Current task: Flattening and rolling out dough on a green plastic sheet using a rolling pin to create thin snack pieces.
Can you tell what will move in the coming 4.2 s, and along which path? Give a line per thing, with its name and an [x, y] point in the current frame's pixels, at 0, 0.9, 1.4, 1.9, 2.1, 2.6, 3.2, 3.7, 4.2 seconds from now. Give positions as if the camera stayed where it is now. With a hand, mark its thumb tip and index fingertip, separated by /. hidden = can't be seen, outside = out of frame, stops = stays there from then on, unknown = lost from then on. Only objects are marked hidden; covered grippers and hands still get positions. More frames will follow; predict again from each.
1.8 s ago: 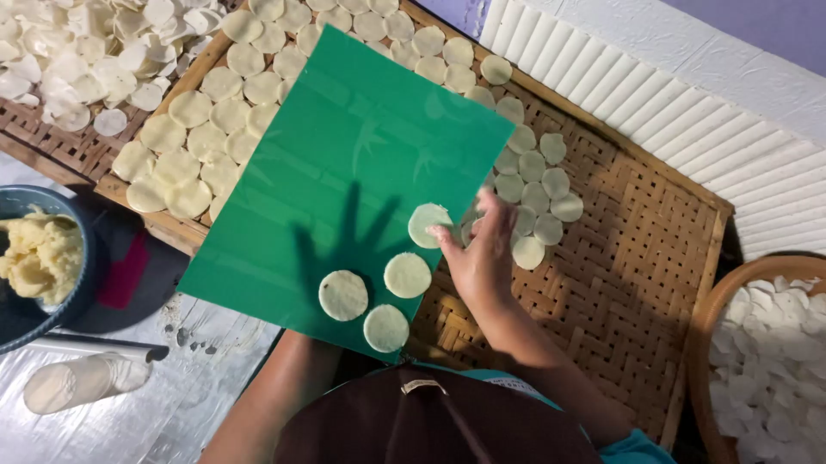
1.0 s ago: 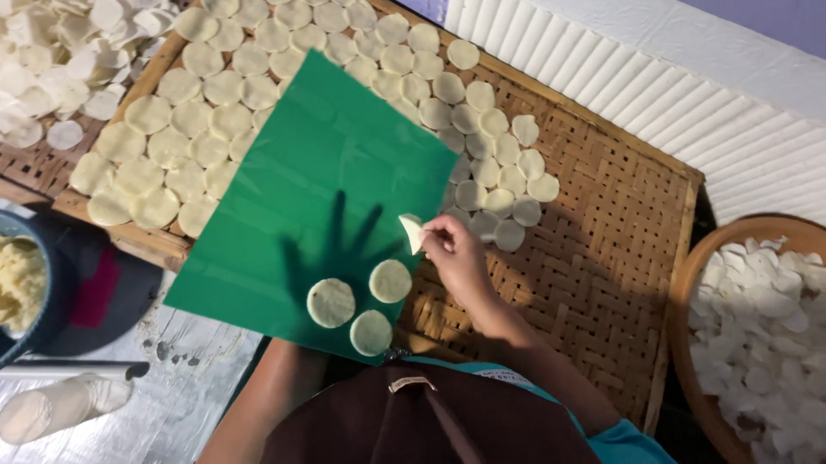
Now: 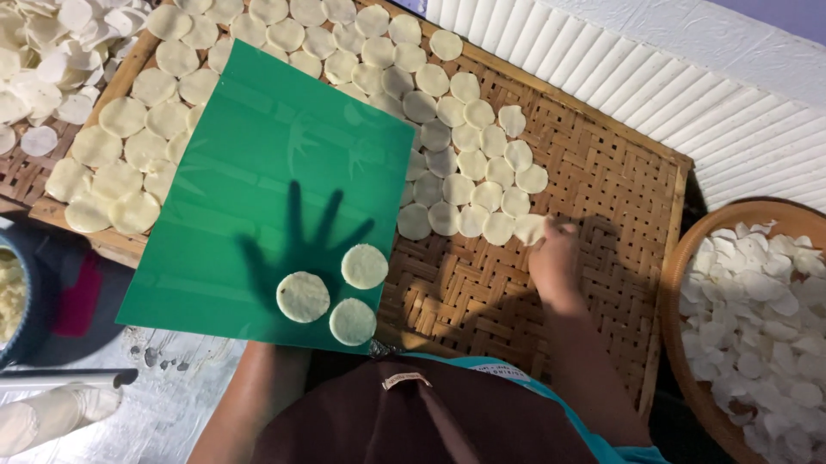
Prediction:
green plastic sheet: [274, 206] [265, 216] [262, 221] [266, 212] [284, 205] [290, 203] [282, 214] stops
thin round dough disc: [529, 228] [529, 210] [538, 215] [540, 224] stops
thin round dough disc: [364, 267] [357, 274] [355, 276] [361, 263] [378, 253] [371, 254] [513, 250] [535, 241] [533, 239]
thin round dough disc with dark speck: [302, 296] [288, 313] [287, 315] [296, 301] [312, 290] [313, 297] [311, 306] stops
thin round dough disc: [352, 321] [346, 331] [344, 333] [355, 319] [370, 309] [376, 312] [366, 323] stops
left hand: [231, 246]/[292, 190] [226, 254]/[280, 196] [215, 269]/[275, 204] [229, 247]/[284, 189] [252, 231]/[301, 178] [257, 239]/[309, 182] [243, 262]/[295, 200] [242, 254]/[297, 199] [241, 249]/[293, 194]
right hand: [542, 237]/[547, 221] [557, 200]/[558, 195] [566, 213]/[562, 206] [553, 215]/[558, 197] [424, 248]/[423, 239] [376, 267]/[370, 266] [540, 248]/[538, 241] [559, 236]/[558, 231] [557, 235]/[561, 228]

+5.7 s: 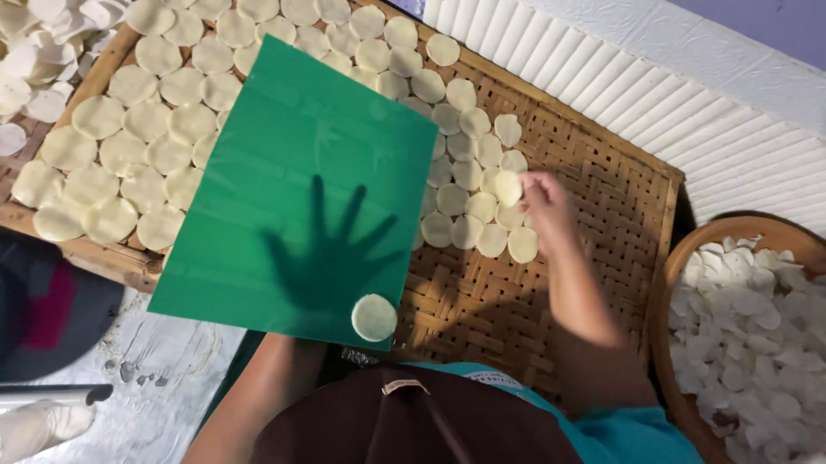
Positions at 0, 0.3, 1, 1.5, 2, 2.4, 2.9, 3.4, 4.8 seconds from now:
green plastic sheet: [299, 204] [294, 202] [281, 194] [281, 196] [294, 209] [281, 222] [282, 226] [283, 238] outside
thin round dough disc with dark speck: [508, 188] [537, 166] [547, 178] stops
thin round dough disc: [374, 317] [370, 319] [371, 306] [372, 298] [420, 300] [526, 210] [542, 199] [534, 197] hidden
left hand: [261, 235]/[313, 184] [256, 239]/[308, 186] [242, 233]/[290, 177] [257, 229]/[291, 177] [250, 255]/[294, 195] [242, 266]/[286, 205] [245, 265]/[287, 205] [238, 270]/[286, 209] outside
right hand: [529, 180]/[522, 176] [557, 163]/[549, 155] [517, 176]/[519, 173] [364, 311]/[378, 301] [440, 283]/[436, 276] [547, 203]/[542, 196] [556, 190]/[551, 187] [555, 182]/[544, 177] [230, 394]/[251, 406]

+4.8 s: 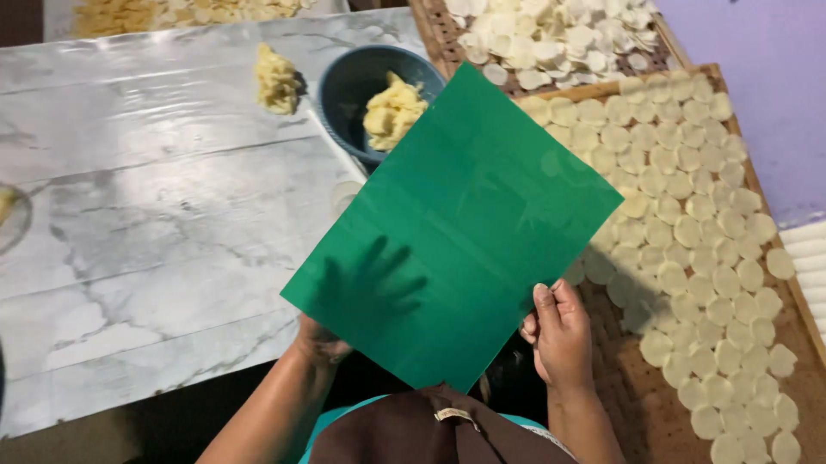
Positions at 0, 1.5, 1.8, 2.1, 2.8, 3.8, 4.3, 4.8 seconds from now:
green plastic sheet: [452, 235] [190, 201] [170, 188] stops
elongated piece of yellow dough: [275, 80] [268, 48] [144, 129] [165, 201] [171, 163] [168, 165] [178, 155] [164, 160]
white rolling pin: [339, 152] [339, 152] [339, 152] [339, 152] [339, 152] [339, 152] [339, 152] [353, 169]
left hand: [327, 259]/[383, 239] [134, 264]/[131, 213] [168, 252]/[140, 214] [164, 252]/[145, 213] [165, 244]/[145, 205] [151, 241]/[147, 210] [200, 196]/[168, 135] [205, 187]/[143, 133]
right hand: [540, 289]/[541, 306] [265, 72]/[291, 44] [207, 167]/[157, 107] [172, 202]/[185, 167] [152, 151]/[180, 110] [232, 199]/[249, 161] [285, 205]/[313, 182] [371, 210]/[372, 185]

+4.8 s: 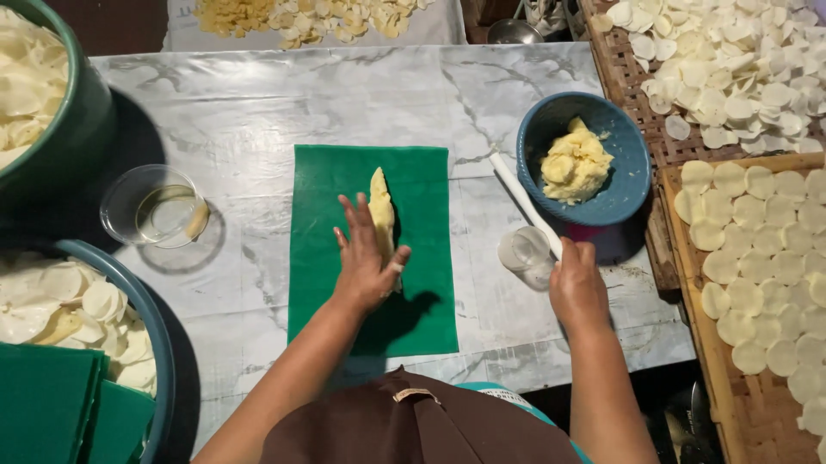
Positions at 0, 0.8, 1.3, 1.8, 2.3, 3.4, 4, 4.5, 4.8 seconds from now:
white rolling pin: [538, 223] [392, 230] [387, 228] [384, 223] [382, 236] [381, 227] [381, 246] [384, 235] [384, 251]
left hand: [413, 249]/[361, 196] [359, 227]/[346, 192] [347, 216]/[333, 188] [342, 204]/[325, 171] [347, 216]/[331, 177] [344, 203]/[321, 171] [346, 223]/[325, 185] [345, 203]/[320, 170] [348, 219]/[326, 187]
right hand: [559, 268]/[561, 241] [410, 234]/[433, 226] [413, 208]/[430, 222] [415, 202]/[433, 221] [404, 226]/[427, 213] [397, 207]/[420, 205] [402, 221]/[422, 187] [407, 206]/[424, 224] [409, 212]/[426, 225]

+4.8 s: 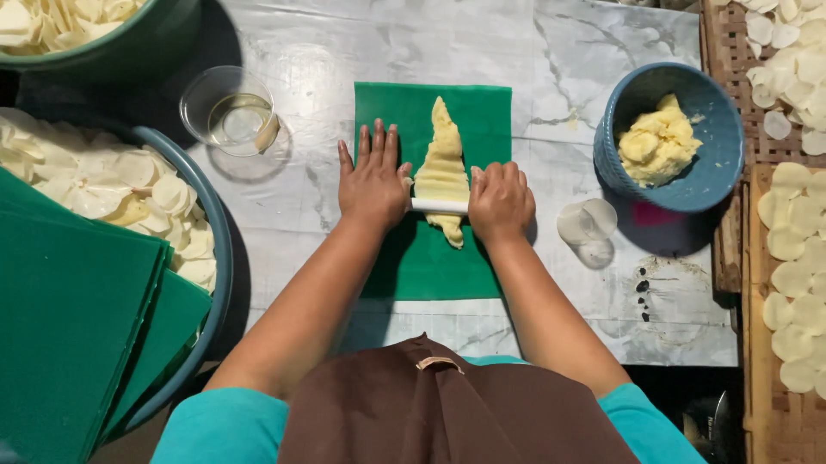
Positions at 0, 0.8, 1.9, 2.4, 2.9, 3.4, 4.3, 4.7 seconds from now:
elongated piece of yellow dough: [443, 174] [441, 185] [435, 144] [450, 169] [441, 180] stops
white rolling pin: [439, 206] [437, 202] [436, 177] [446, 200] [431, 182] [442, 198] [438, 217] [437, 199]
left hand: [410, 166]/[393, 128] [406, 167]/[391, 130] [440, 269]/[409, 219] [437, 265]/[412, 212] [422, 287]/[404, 227] [408, 169]/[392, 132] [407, 201]/[398, 163] [405, 157]/[391, 117]
right hand: [473, 171]/[487, 188] [466, 175]/[487, 149] [405, 162]/[412, 127] [483, 231]/[478, 202] [485, 205]/[466, 173] [471, 168]/[488, 134] [464, 207]/[484, 171] [464, 160]/[490, 126]

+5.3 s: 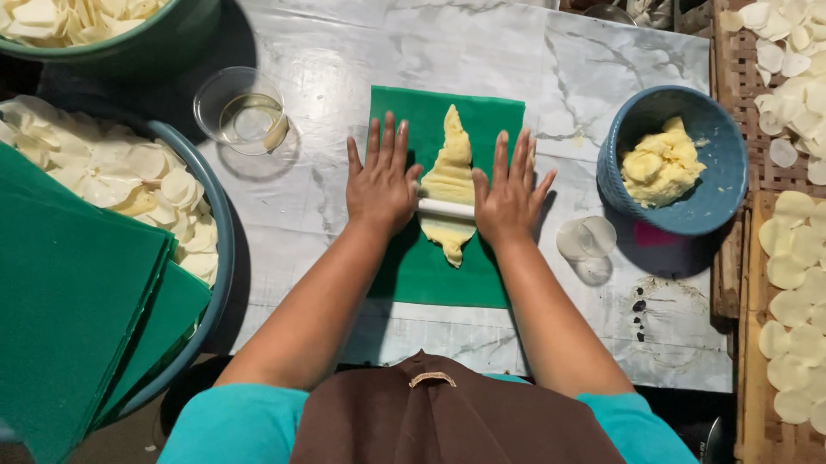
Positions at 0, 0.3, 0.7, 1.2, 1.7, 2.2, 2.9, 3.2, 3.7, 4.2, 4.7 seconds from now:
elongated piece of yellow dough: [449, 187] [454, 178] [454, 164] [453, 160] [453, 163] [455, 163] [452, 153] [448, 160] [447, 160] [446, 177] [447, 172]
white rolling pin: [445, 209] [444, 202] [439, 165] [439, 191] [446, 186] [447, 207] [448, 206] [447, 206] [445, 206] [438, 224] [445, 215]
left hand: [420, 167]/[403, 126] [404, 218]/[406, 193] [394, 185]/[385, 169] [395, 199]/[394, 180] [406, 201]/[424, 167] [417, 196]/[415, 155] [408, 187]/[403, 155] [404, 185]/[395, 151] [409, 175]/[397, 133] [426, 278]/[387, 226] [411, 270]/[386, 207]
right hand: [476, 169]/[503, 134] [453, 260]/[463, 240] [469, 207]/[471, 204] [486, 188]/[491, 170] [480, 180]/[494, 182] [486, 209]/[507, 179] [493, 185]/[501, 206] [496, 184]/[501, 207] [482, 174]/[503, 146] [475, 220]/[488, 227] [484, 210]/[500, 226]

